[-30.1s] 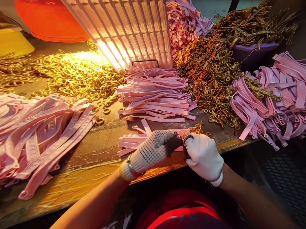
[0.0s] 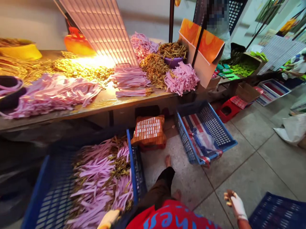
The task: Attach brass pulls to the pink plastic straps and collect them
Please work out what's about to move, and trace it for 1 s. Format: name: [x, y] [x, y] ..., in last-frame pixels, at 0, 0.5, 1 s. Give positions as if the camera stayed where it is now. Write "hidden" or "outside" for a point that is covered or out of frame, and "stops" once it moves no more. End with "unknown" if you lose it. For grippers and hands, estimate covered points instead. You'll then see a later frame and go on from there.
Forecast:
stool with orange-brown woven cushion: [149, 132] [148, 124] hidden

